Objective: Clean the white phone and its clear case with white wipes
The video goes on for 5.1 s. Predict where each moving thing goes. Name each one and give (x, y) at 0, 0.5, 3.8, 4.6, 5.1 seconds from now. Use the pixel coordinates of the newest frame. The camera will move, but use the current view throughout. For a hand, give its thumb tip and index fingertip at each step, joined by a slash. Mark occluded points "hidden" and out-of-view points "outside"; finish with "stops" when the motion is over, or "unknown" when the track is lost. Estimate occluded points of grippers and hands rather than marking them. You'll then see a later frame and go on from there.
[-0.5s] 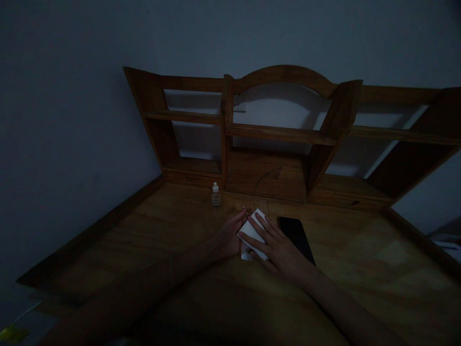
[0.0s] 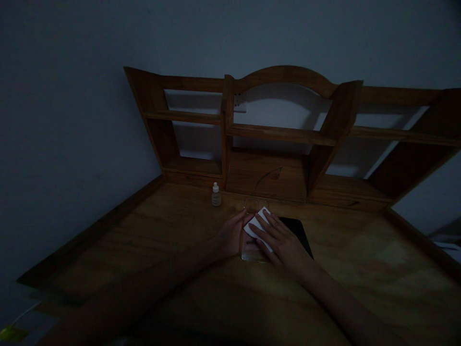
white wipe: (258, 228) (258, 228) (256, 245) (260, 257) (265, 258)
right hand: (261, 242)/(249, 226) (260, 244)/(249, 227) (255, 267)/(238, 268) (258, 261)/(256, 273) (263, 258)/(262, 272)

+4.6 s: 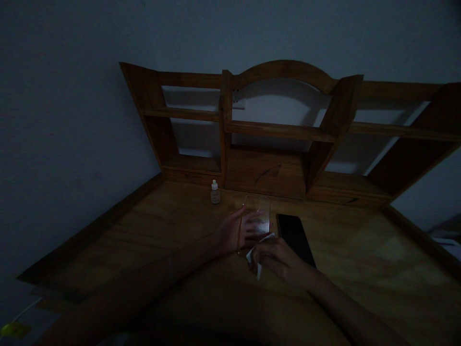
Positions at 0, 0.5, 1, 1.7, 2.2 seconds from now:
white wipe: (258, 254) (264, 254) (270, 238) (263, 222) (265, 223)
left hand: (246, 207)/(264, 213) (245, 206)/(264, 214) (245, 206)/(264, 214) (244, 206)/(261, 211) (251, 217)/(263, 214)
right hand: (256, 257)/(254, 269) (262, 255)/(260, 268) (273, 236)/(272, 250) (266, 236)/(257, 216) (269, 235)/(259, 214)

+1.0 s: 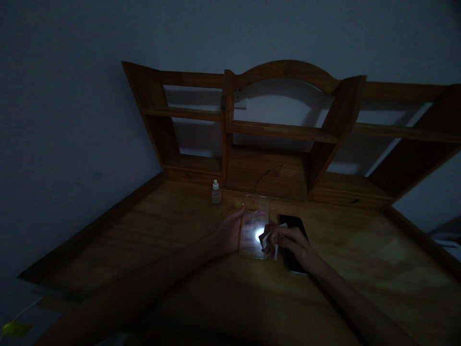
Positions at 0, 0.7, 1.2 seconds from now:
white wipe: (272, 238) (264, 223) (266, 224)
left hand: (246, 206)/(265, 215) (246, 207)/(263, 211) (253, 217)/(265, 215)
right hand: (274, 237)/(273, 251) (267, 236)/(259, 216) (271, 236)/(260, 214)

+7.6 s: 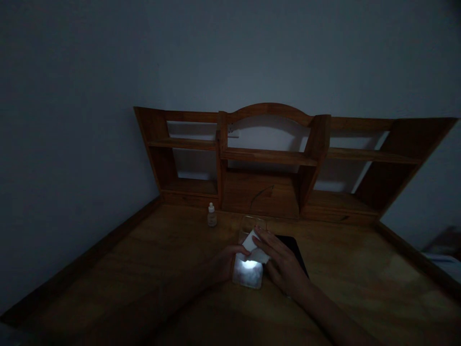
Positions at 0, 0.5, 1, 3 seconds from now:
white wipe: (256, 246) (257, 248) (262, 236) (249, 247)
right hand: (269, 259)/(255, 239) (271, 259)/(252, 244) (274, 251)/(262, 229) (261, 263)/(248, 242)

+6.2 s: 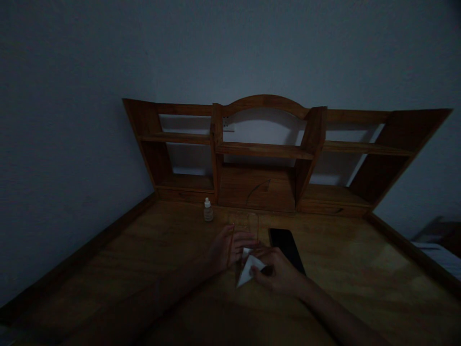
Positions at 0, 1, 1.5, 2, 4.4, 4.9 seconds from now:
white wipe: (249, 266) (251, 270) (253, 260) (250, 231) (242, 277) (251, 259)
right hand: (250, 269)/(249, 279) (252, 271)/(255, 280) (259, 266)/(251, 269) (261, 249)/(250, 229) (254, 292)/(233, 275) (263, 272)/(246, 250)

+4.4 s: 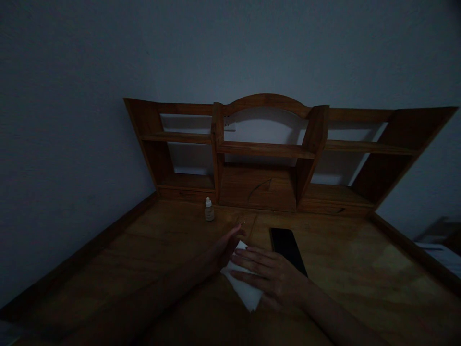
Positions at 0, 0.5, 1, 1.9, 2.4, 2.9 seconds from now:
white wipe: (243, 277) (252, 258) (266, 227) (270, 231) (280, 229) (280, 230)
right hand: (255, 292)/(234, 274) (264, 271)/(247, 250) (276, 233)/(264, 222) (277, 231)/(269, 232) (288, 231)/(281, 234) (289, 230)/(283, 232)

